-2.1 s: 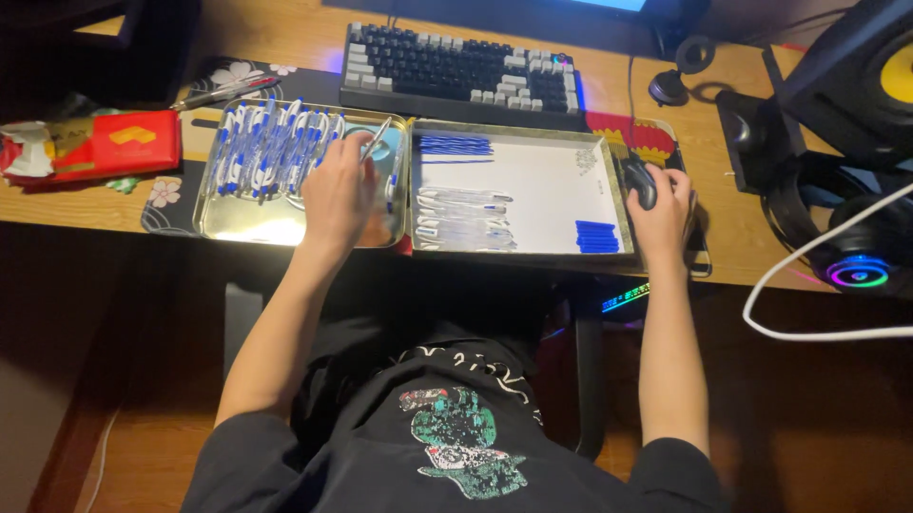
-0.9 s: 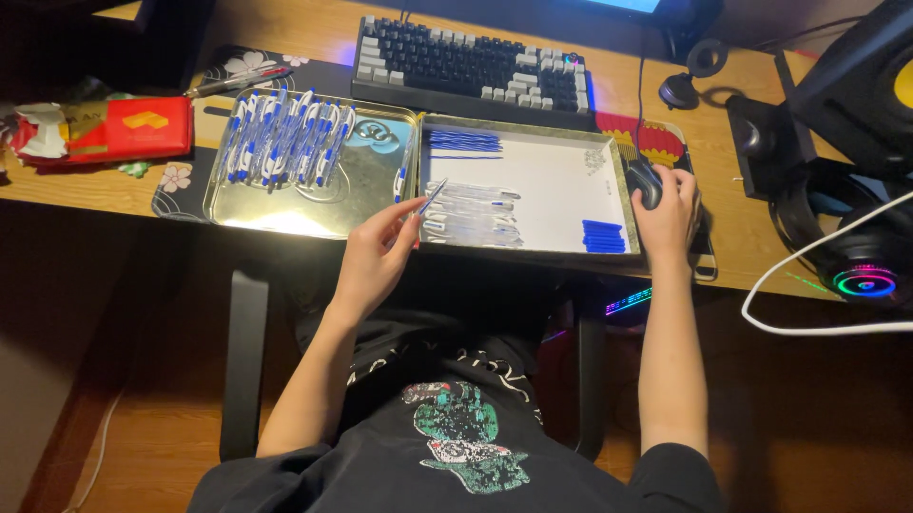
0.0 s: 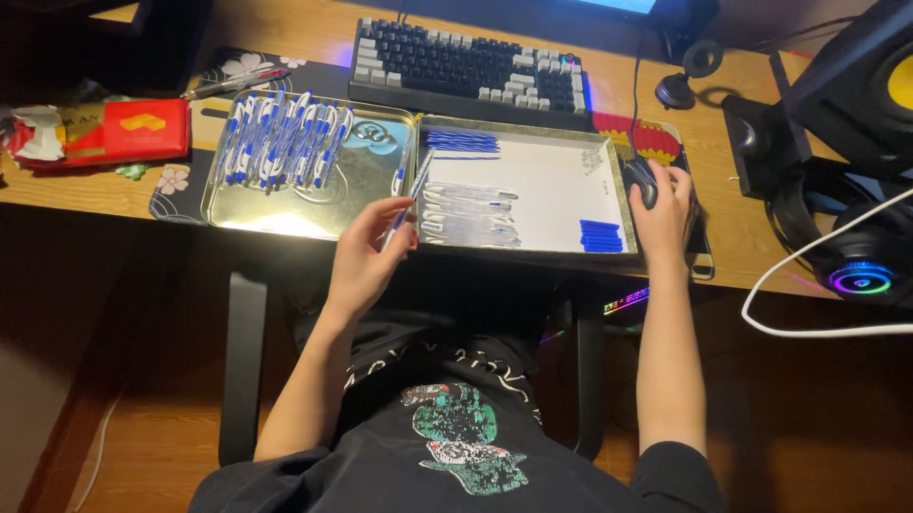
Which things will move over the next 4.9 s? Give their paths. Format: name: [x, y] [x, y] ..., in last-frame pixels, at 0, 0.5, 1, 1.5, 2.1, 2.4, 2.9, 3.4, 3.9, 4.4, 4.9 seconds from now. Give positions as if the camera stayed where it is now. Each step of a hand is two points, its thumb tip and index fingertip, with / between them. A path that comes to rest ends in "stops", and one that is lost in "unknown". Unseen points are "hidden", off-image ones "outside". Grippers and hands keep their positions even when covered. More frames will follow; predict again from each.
clear pen barrel with white clip: [408, 200] [399, 219] [440, 232] [449, 242] [470, 261] [480, 282] [487, 267] [484, 265] [477, 261] [470, 256] [468, 274]
black computer mouse: [642, 182] [652, 192] [652, 192] [652, 192] [652, 192] [652, 192] [652, 192] [655, 184] [668, 186] [665, 183] [665, 192]
thin blue ink refill: hidden [690, 206] [519, 266] [494, 289] [525, 256] [551, 279] [611, 213] hidden hidden hidden hidden
blue pen plunger: hidden [382, 216] [430, 218] [428, 228] [479, 255] [501, 272] [600, 224] hidden hidden hidden hidden
left hand: [407, 227]/[408, 198] [419, 230]/[418, 219] [436, 237]/[445, 223] [447, 245]/[448, 230] [477, 274]/[472, 256] [492, 286]/[496, 275] [486, 280]/[490, 268] [486, 277]/[488, 266] [479, 274]/[481, 259] [473, 272]/[475, 249] [459, 256]/[460, 226]
right hand: [635, 188]/[650, 165] [691, 190]/[670, 175] [496, 249]/[484, 246] [469, 266]/[457, 253] [507, 253]/[489, 240] [505, 266]/[502, 259] [596, 224]/[601, 216] [661, 178]/[666, 163] [651, 190]/[680, 169] [651, 193]/[684, 162] [651, 198]/[676, 173]

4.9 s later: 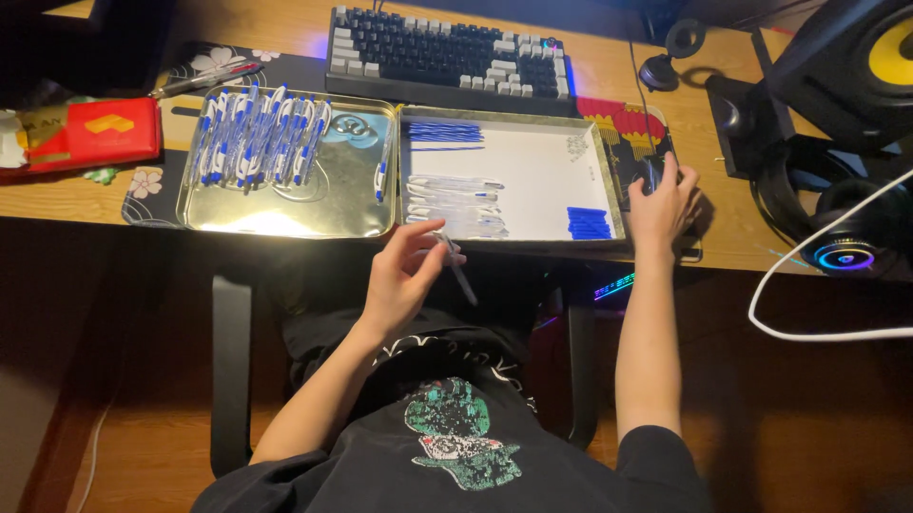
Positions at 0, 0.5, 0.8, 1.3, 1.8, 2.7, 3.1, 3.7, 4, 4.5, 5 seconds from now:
clear pen barrel with white clip: [456, 268] [465, 270] [457, 275] [451, 245] [462, 238] [449, 189] [449, 196] hidden hidden hidden hidden
thin blue ink refill: hidden hidden hidden hidden hidden hidden hidden [593, 118] [588, 139] [526, 140] [446, 142]
thin blue ink refill: hidden hidden hidden hidden hidden [484, 231] [466, 213] [469, 215] stops
left hand: [447, 250]/[447, 219] [437, 237]/[436, 225] [435, 231]/[436, 214] [407, 220]/[421, 219] [420, 228]/[431, 225] [454, 250]/[466, 256] [444, 238]/[455, 247] [441, 238]/[450, 250] [443, 236]/[456, 248] [442, 235]/[456, 247] [444, 237]/[475, 245]
right hand: [639, 182]/[664, 156] [633, 180]/[658, 156] [635, 181]/[662, 152] [630, 173]/[649, 150] [659, 176]/[643, 176] [460, 195]/[459, 182] [461, 210]/[459, 195] [566, 134]/[562, 140] [584, 151]/[590, 153] [517, 196]/[505, 178] [453, 150]/[453, 146]

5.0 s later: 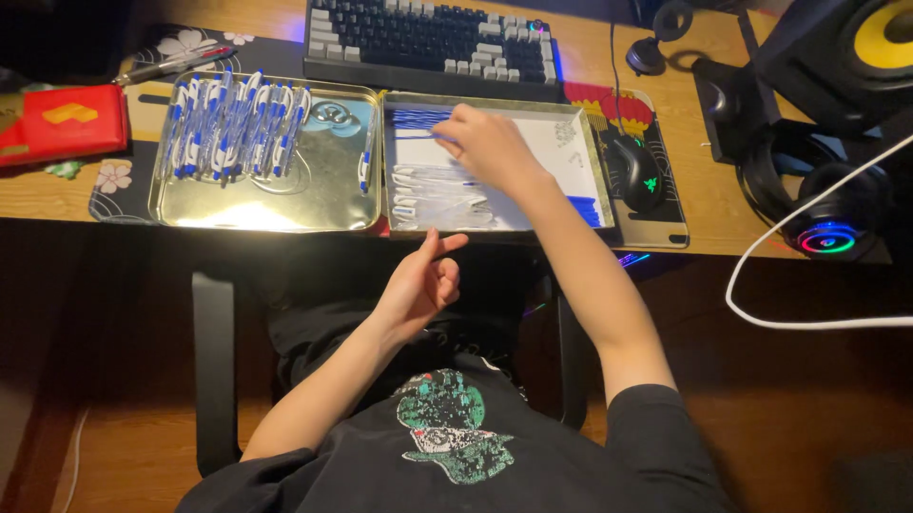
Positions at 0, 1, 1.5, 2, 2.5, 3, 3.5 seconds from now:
thin blue ink refill: [460, 210] [455, 216] [445, 216] [439, 215] [372, 210] [302, 146] hidden
left hand: [432, 230]/[464, 237] [449, 251]/[448, 245] [452, 254]/[455, 244] [455, 252]/[457, 235] [407, 226]/[407, 200] [308, 160]/[296, 155] [307, 149]/[284, 141]
right hand: [439, 140]/[439, 135] [437, 204]/[417, 221] [576, 136]/[566, 133] [633, 155]/[654, 135] [619, 165]/[645, 138] [622, 165]/[646, 143] [622, 165]/[646, 147]

